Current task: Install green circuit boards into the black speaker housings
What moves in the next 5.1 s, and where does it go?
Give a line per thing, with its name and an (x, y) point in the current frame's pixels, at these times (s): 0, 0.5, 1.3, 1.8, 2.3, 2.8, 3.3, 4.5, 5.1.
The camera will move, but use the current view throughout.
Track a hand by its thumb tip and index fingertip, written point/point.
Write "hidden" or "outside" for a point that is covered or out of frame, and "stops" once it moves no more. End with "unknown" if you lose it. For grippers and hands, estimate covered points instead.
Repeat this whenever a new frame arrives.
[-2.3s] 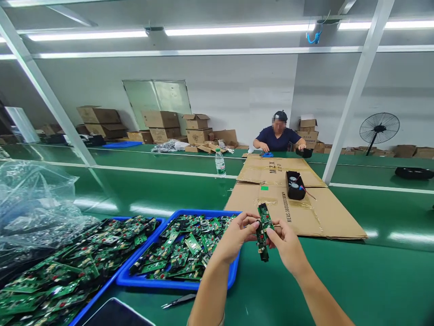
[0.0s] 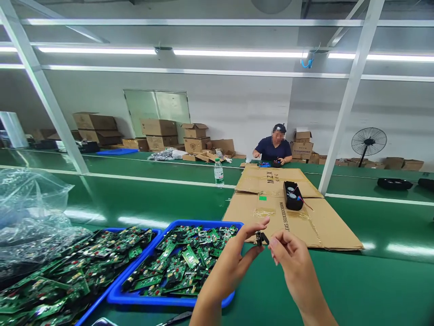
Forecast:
green circuit board: (261, 239) (261, 238) (264, 252) (261, 264) (240, 244) (241, 248) (243, 250) (286, 263) (299, 292)
black speaker housing: (293, 195) (293, 195) (293, 195) (293, 195) (293, 195) (291, 196) (293, 236) (340, 325) (347, 325)
left hand: (262, 246)/(266, 228) (264, 243)/(268, 228) (267, 254)/(272, 233) (265, 255)/(272, 236) (241, 229)/(246, 215) (242, 233)/(249, 220) (250, 236)/(257, 224) (295, 260)/(290, 236) (304, 276)/(304, 268)
right hand: (269, 237)/(271, 254) (266, 240)/(267, 252) (268, 243)/(269, 257) (268, 244)/(267, 254) (287, 218)/(286, 213) (290, 213)/(291, 209) (291, 262)/(288, 261) outside (319, 307)/(309, 311)

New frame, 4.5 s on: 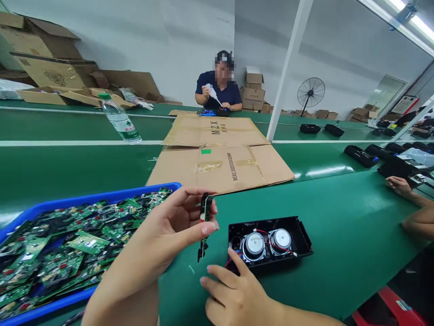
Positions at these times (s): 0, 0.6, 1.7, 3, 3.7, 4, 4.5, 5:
green circuit board: (204, 225) (234, 236) (247, 251) hidden (256, 245) (257, 245) (258, 249) (258, 250)
left hand: (217, 219)/(213, 192) (238, 222)/(241, 213) (256, 263)/(263, 237) unknown
right hand: (207, 308)/(207, 315) (251, 242)/(244, 244) (257, 252)/(260, 262) (288, 252)/(290, 257) (267, 247)/(265, 257) (270, 251)/(268, 264) (271, 252)/(268, 263) (267, 250)/(265, 245)

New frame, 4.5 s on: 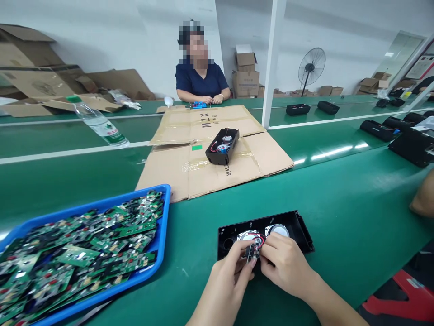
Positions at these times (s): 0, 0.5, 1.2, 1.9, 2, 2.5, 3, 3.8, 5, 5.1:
green circuit board: (250, 252) (249, 254) (250, 246) (250, 245) (249, 245) (250, 245) (252, 246) (245, 245) (337, 178) (337, 178)
black speaker housing: (265, 239) (265, 239) (265, 239) (265, 239) (265, 239) (265, 239) (265, 239) (264, 243) (329, 202) (310, 205)
left hand: (256, 259)/(259, 248) (252, 254)/(259, 249) (248, 254)/(248, 240) (247, 251)/(245, 250) (247, 251)/(244, 248) (248, 252)/(248, 245) (249, 255)/(254, 244) (245, 250)/(243, 232) (197, 213)/(201, 213) (195, 212)/(198, 211)
right hand: (265, 252)/(262, 264) (261, 251)/(258, 246) (263, 244)/(260, 236) (264, 247)/(259, 253) (264, 247)/(259, 254) (262, 250)/(256, 258) (258, 252)/(257, 261) (287, 228)/(283, 222) (329, 175)/(337, 169) (302, 173)/(305, 165)

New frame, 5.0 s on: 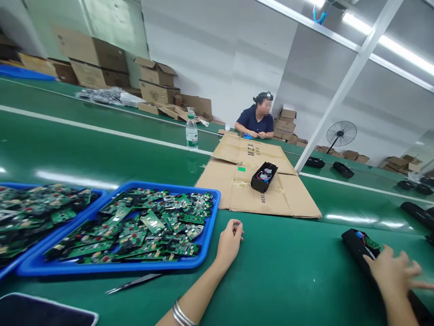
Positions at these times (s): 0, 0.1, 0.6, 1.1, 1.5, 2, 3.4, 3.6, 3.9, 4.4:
black speaker housing: (372, 261) (362, 255) stops
black speaker housing: (264, 177) (264, 177) (262, 180) (277, 231) (284, 287) (286, 282) stops
green circuit board: hidden hidden hidden hidden hidden hidden (214, 274) (224, 275) (232, 274) (238, 273)
left hand: (242, 225)/(242, 227) (241, 224)/(240, 224) (233, 222)/(234, 223) (234, 218)/(239, 214) (245, 223)/(248, 231) (195, 222)/(198, 217) (219, 250)/(218, 247) (234, 256)/(227, 246) (235, 263)/(231, 257) (238, 273)/(240, 251)
right hand: (362, 239)/(371, 236) (335, 227)/(338, 219) (267, 186)/(268, 181) (264, 236)/(265, 239) (251, 301)/(252, 297) (255, 249)/(245, 241) (256, 259)/(249, 257) (247, 271)/(244, 276) (247, 277)/(242, 286) (251, 272)/(246, 277)

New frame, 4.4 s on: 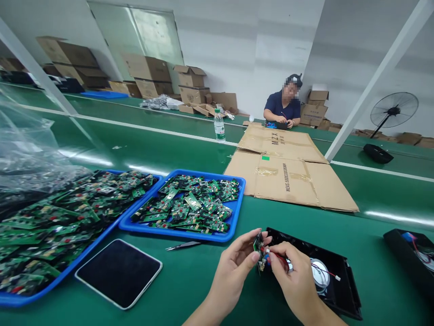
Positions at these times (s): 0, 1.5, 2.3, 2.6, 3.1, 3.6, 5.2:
green circuit board: (260, 252) (263, 259) (288, 263) (297, 265) (295, 269) (297, 270) hidden
left hand: (259, 252)/(261, 233) (264, 265)/(266, 245) unknown
right hand: (273, 253)/(268, 257) (270, 258)/(267, 267) (338, 269)/(330, 260) (321, 272)/(315, 279) (317, 274)/(310, 281) (317, 273)/(308, 275) unknown

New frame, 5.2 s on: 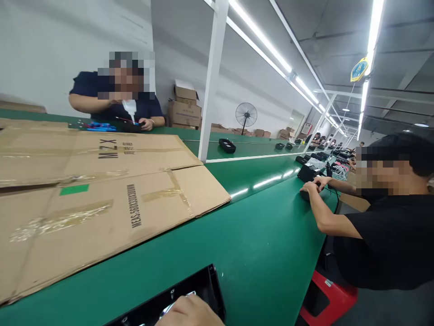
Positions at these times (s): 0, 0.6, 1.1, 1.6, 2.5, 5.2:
black speaker housing: (122, 125) (122, 125) (122, 125) (122, 125) (122, 125) (151, 187)

